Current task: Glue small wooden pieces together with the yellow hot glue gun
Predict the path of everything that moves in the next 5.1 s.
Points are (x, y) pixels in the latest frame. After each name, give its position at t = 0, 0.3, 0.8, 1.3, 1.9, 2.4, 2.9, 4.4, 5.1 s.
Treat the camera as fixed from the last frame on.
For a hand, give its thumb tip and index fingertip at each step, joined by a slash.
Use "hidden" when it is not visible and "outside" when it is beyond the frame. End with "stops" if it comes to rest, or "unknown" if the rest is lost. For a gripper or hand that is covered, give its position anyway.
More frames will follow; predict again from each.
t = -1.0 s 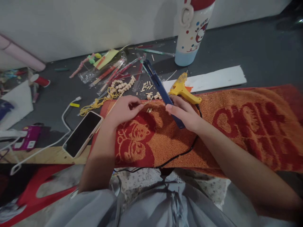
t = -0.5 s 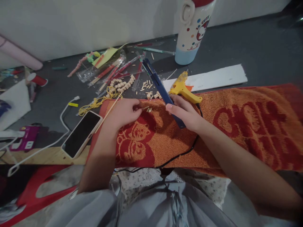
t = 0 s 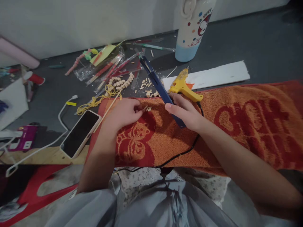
blue utility knife: (162, 91) (162, 92) (162, 92) (161, 92) (161, 92) (160, 93) (161, 93) (154, 104) (153, 103)
left hand: (141, 112)/(139, 114) (141, 112)/(141, 114) (142, 113)/(141, 115) (143, 114)/(141, 115) (143, 114)/(142, 115) (143, 114)/(142, 115) (141, 111)/(139, 113) (129, 92)/(131, 94) (128, 92)/(130, 97)
right hand: (163, 105)/(163, 105) (163, 105)/(163, 105) (162, 105)/(164, 106) (162, 106)/(164, 106) (162, 106)/(163, 105) (163, 106)/(162, 105) (162, 106)/(160, 103) (158, 118)/(154, 106) (158, 115)/(158, 112)

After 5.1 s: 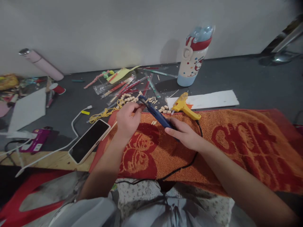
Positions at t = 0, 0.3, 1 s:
left hand: (140, 108)/(141, 111) (143, 103)/(141, 102) (143, 110)/(143, 118)

